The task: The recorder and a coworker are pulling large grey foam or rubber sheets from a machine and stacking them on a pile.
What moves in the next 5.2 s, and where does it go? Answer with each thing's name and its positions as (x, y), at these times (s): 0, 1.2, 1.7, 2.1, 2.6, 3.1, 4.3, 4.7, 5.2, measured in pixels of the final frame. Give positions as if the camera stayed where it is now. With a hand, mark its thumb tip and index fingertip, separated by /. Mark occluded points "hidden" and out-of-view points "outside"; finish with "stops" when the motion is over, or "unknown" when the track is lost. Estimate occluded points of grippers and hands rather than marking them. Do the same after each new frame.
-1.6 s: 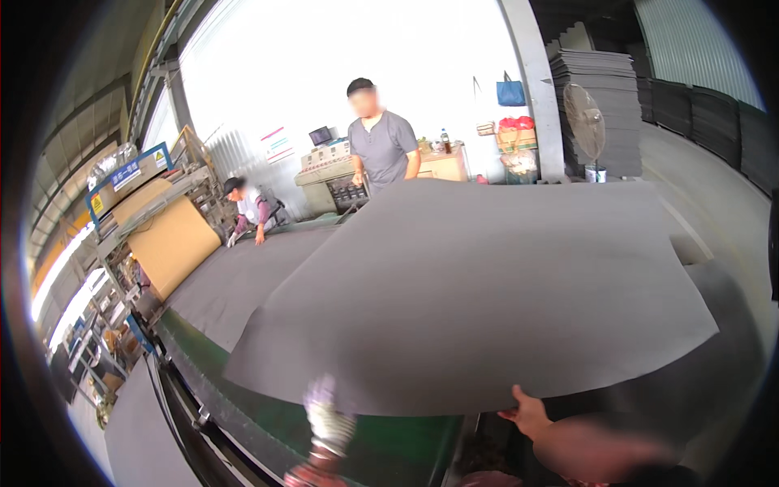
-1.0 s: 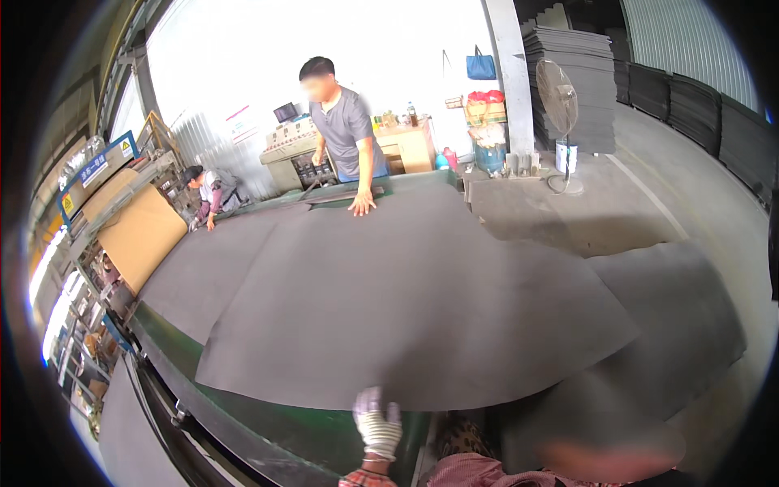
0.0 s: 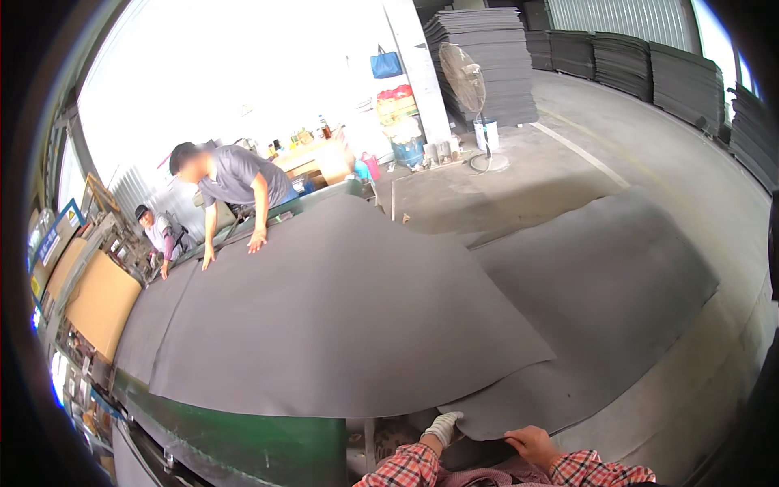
large grey foam sheet: (590, 310) (560, 310) (555, 277) (371, 289) (314, 305) (291, 328) (348, 328) stops
large grey foam sheet: hidden hidden (511, 407) (511, 407) (511, 407) (511, 407) (590, 311) (576, 317) (563, 318)
left hand: (463, 411)/(466, 413) (450, 392)/(451, 386) (437, 256)/(434, 244) (218, 267)/(210, 236) (283, 416)/(258, 393) (310, 419)/(292, 410) (468, 467)/(464, 452) (467, 469)/(464, 456) (465, 403)/(466, 407)
right hand: (511, 441)/(510, 436) (604, 389)/(598, 397) (606, 355)/(606, 357) (601, 339)/(593, 337) (376, 377)/(376, 383) (492, 455)/(490, 433) (492, 459)/(494, 448) (503, 422)/(508, 424) (525, 435)/(529, 435)

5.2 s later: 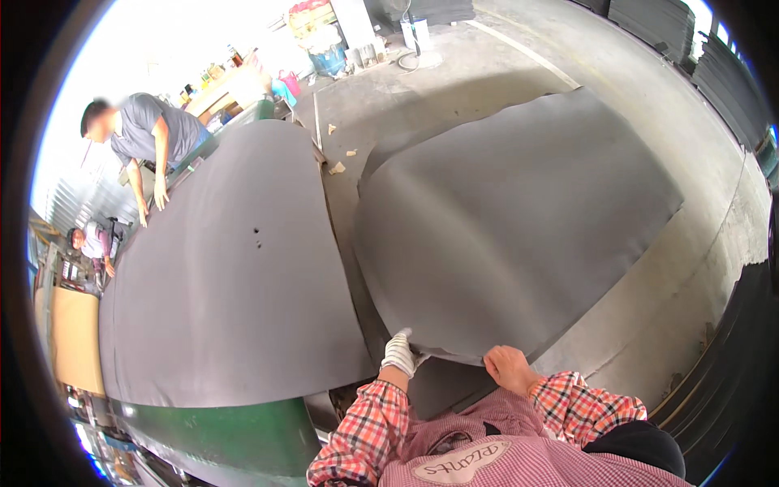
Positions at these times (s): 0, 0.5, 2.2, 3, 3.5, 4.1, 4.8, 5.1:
large grey foam sheet: (511, 219) (499, 212) (269, 262) stops
large grey foam sheet: hidden (465, 375) (552, 212) (556, 206) (537, 204) (522, 220) (506, 191) (381, 153)
left hand: (417, 329)/(419, 331) (353, 296)/(351, 289) unknown
right hand: (489, 362)/(494, 362) (567, 287)/(563, 294) (451, 392)/(445, 369) (477, 324)/(481, 328) (501, 345)/(503, 339) (573, 301)/(572, 317) (573, 271)/(571, 273) (560, 262)/(556, 260)

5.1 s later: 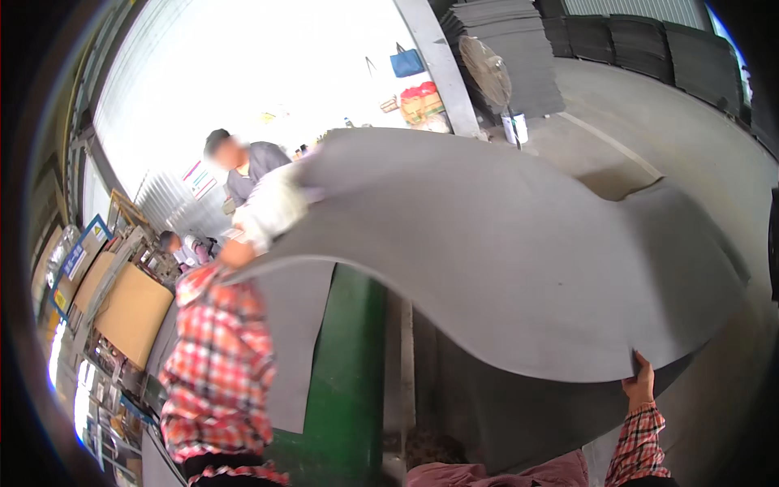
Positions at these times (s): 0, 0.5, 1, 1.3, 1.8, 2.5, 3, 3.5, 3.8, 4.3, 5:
large grey foam sheet: (499, 250) (376, 289) (348, 310) (378, 326) stops
large grey foam sheet: (536, 420) (536, 420) (536, 420) (536, 420) (644, 319) (636, 301) (615, 300) (617, 259) (598, 267) (503, 248) (330, 343)
left hand: (314, 200)/(307, 170) (146, 406)/(144, 395) (318, 472)/(316, 464) (449, 483)/(452, 471) (475, 470)/(477, 458) (525, 448)/(511, 442) (519, 421)/(519, 420) (486, 287)/(491, 271) (486, 266)/(498, 247) (278, 216)/(284, 190) (234, 426)/(226, 423)
right hand: (638, 352)/(634, 351) (449, 360)/(446, 360) (371, 437)/(369, 429) (536, 469)/(527, 448) (537, 469)/(533, 453) (564, 426)/(567, 428) (573, 435)/(580, 434) (681, 341)/(651, 359) (708, 279)/(690, 276) (652, 353)/(650, 353) (510, 331)/(501, 324)

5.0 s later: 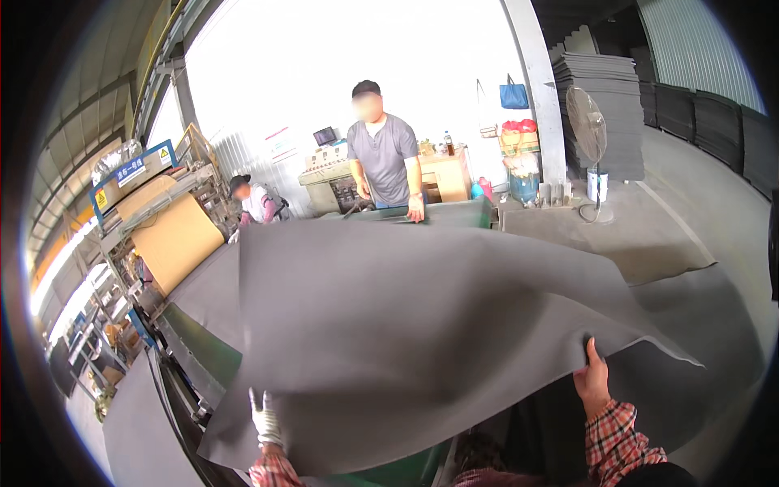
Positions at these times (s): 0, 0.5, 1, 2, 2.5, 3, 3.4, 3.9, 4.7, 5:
large grey foam sheet: (414, 329) (430, 344) (227, 283) stops
large grey foam sheet: (694, 335) (694, 335) (676, 364) (676, 349) (657, 354) (660, 342) (659, 342) (593, 227) (468, 287) (437, 312)
left hand: (267, 394)/(254, 388) (376, 438)/(393, 419) (417, 447)/(425, 440) (584, 449)/(578, 450) (597, 444)/(582, 438) (561, 452)/(536, 449) (572, 398)/(563, 388) (488, 106)/(482, 99) (310, 393)/(300, 374) (361, 414)/(349, 402)
right hand: (596, 339)/(585, 334) (529, 452)/(528, 430) outside/(561, 478) (617, 466)/(610, 454) (619, 452)/(607, 447) (647, 405)/(643, 409) (612, 450)/(615, 426) (710, 303)/(708, 276) (441, 392)/(431, 381) (495, 467)/(497, 459)

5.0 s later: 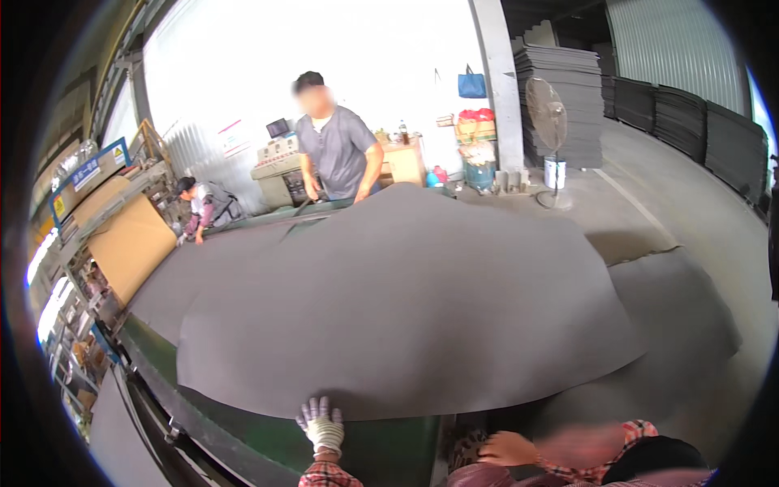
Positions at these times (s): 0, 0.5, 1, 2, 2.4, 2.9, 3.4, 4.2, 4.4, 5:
large grey foam sheet: (414, 304) (426, 335) (426, 335) (426, 335) (426, 335) (426, 335) (426, 335) (426, 335) (426, 335) hidden
large grey foam sheet: (676, 329) (693, 297) (697, 299) (659, 321) (618, 288) (456, 243) (403, 294) (470, 331) (476, 328) (476, 328)
large grey foam sheet: hidden hidden hidden hidden (594, 379) (594, 379) (594, 379) (678, 326) (680, 325) (662, 322)
left hand: (341, 413)/(328, 400) (527, 445)/(526, 427) (519, 459)/(521, 455) (590, 347)/(593, 318) (524, 136)/(517, 132) (151, 281)/(143, 290) (324, 440)/(339, 429) (395, 421)/(368, 411) (524, 441)/(518, 426) (528, 446)/(494, 439)
right hand: (485, 462)/(486, 453) (578, 440)/(581, 441) (601, 448)/(602, 442) (639, 429)/(638, 434) (669, 350)/(664, 351) (625, 321)/(615, 322) (453, 391)/(457, 377) (598, 441)/(602, 425) (609, 428)/(609, 423) (603, 441)/(611, 423)

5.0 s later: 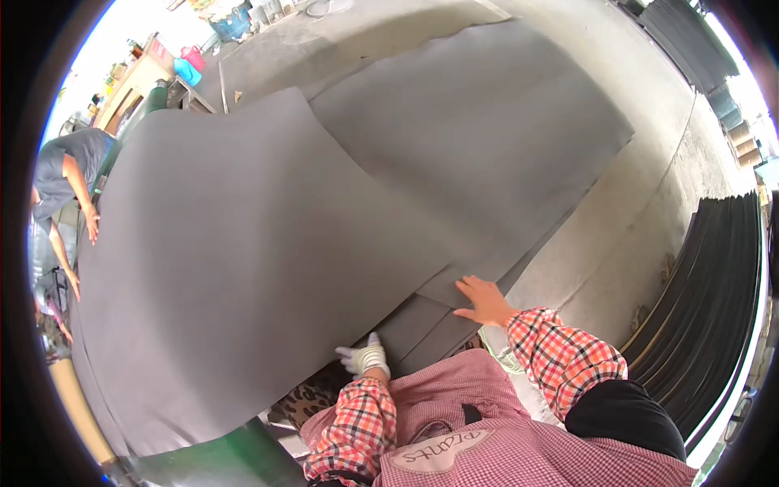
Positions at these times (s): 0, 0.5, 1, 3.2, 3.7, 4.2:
large grey foam sheet: (487, 152) (449, 161) (435, 166) (134, 364) (134, 356) (147, 395)
large grey foam sheet: (414, 329) (414, 329) (414, 329) (414, 329) (414, 329) (458, 186)
left hand: (375, 340)/(337, 350) (370, 340)/(337, 346) (291, 286)/(294, 284) (161, 470)/(150, 474) (199, 428)/(186, 428) (276, 438)/(264, 427)
right hand: (459, 315)/(462, 284) (472, 290)/(484, 284) (487, 226)/(486, 232) (257, 393)/(247, 366) (373, 382)/(356, 359) (408, 368)/(405, 351)

